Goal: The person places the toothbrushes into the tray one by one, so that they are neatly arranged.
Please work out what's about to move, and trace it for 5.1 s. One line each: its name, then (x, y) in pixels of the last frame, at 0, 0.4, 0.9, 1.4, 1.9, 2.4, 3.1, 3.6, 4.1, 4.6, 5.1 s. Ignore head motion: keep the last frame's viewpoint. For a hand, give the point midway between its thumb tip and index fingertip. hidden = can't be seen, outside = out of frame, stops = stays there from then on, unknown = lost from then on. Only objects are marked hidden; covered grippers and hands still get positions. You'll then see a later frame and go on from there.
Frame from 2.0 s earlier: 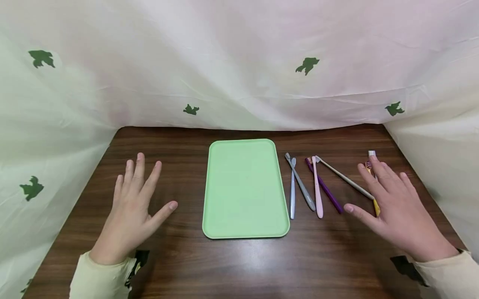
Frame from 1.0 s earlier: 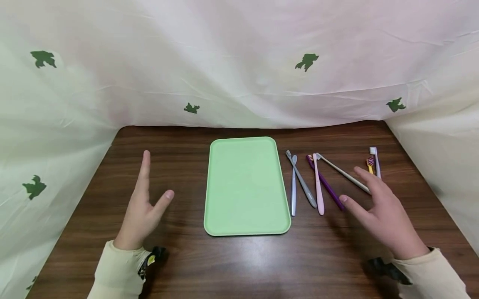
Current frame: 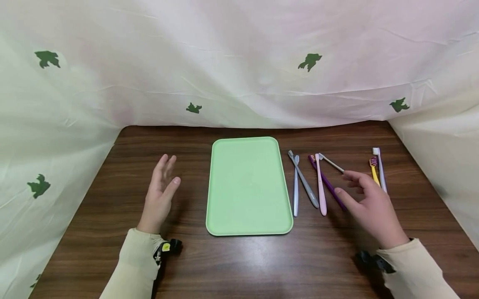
left hand: (175, 166) (186, 168) (199, 173) (207, 180) (210, 184) (211, 185) unknown
right hand: (346, 181) (341, 180) (331, 180) (329, 178) (328, 182) (332, 183) (324, 185) (325, 189) (323, 190) (322, 192) (322, 188)

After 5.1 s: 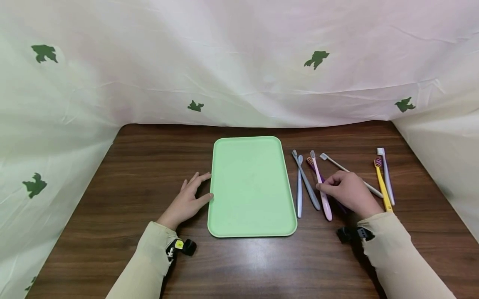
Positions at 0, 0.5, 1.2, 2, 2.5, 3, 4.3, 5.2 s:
light pink toothbrush: (320, 186) (311, 182) (295, 176) (272, 174) (258, 174) (245, 175) (221, 181) (215, 183)
right hand: (326, 189) (317, 187) (300, 182) (277, 180) (262, 178) (248, 179) (222, 184) (216, 184)

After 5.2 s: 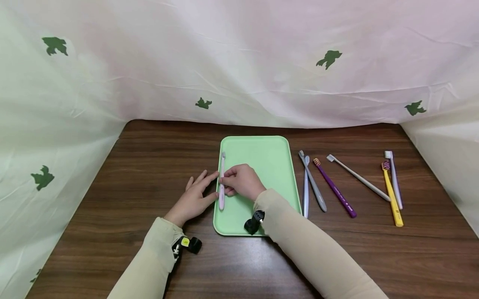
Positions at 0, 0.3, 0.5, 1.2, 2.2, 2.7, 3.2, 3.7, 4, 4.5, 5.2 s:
right hand: (222, 183) (224, 182) (224, 182) (235, 180) (260, 182) (266, 183) (273, 184) (281, 185) (286, 183) (294, 179) (302, 175)

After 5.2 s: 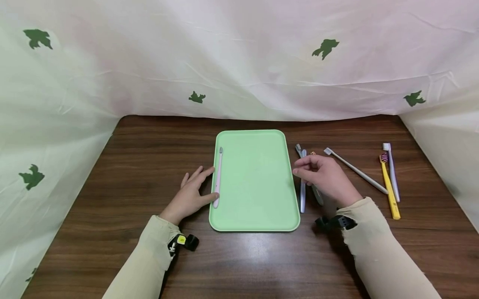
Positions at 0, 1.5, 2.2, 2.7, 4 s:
dark purple toothbrush: (314, 154) (314, 154) (331, 181) (330, 181) (322, 179)
right hand: (299, 170) (328, 167) (334, 177) (332, 178) (323, 175)

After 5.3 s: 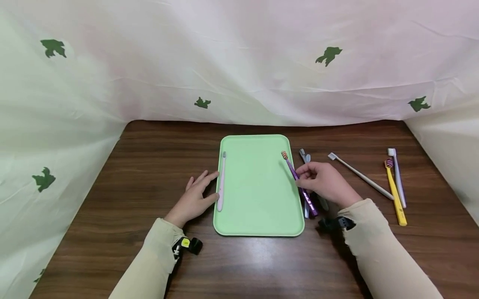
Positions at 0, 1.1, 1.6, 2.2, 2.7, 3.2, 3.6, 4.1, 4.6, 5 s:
dark purple toothbrush: (299, 184) (266, 180) (259, 180) (247, 180) (240, 182) (235, 180) (233, 181) (231, 181) stops
right hand: (302, 180) (267, 177) (260, 176) (248, 177) (241, 177) (237, 174) (233, 175) (231, 175) stops

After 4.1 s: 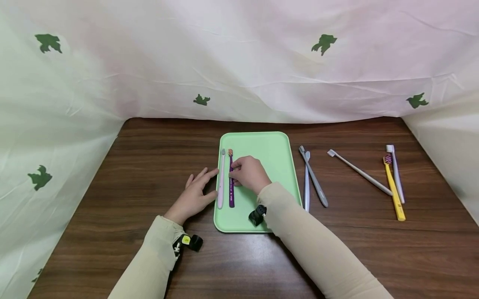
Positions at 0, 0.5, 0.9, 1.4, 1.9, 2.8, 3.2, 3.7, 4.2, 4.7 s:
right hand: (231, 172) (229, 172) (229, 172) (229, 173) (233, 179) (256, 186) (270, 183) (287, 169) (303, 160) (312, 158)

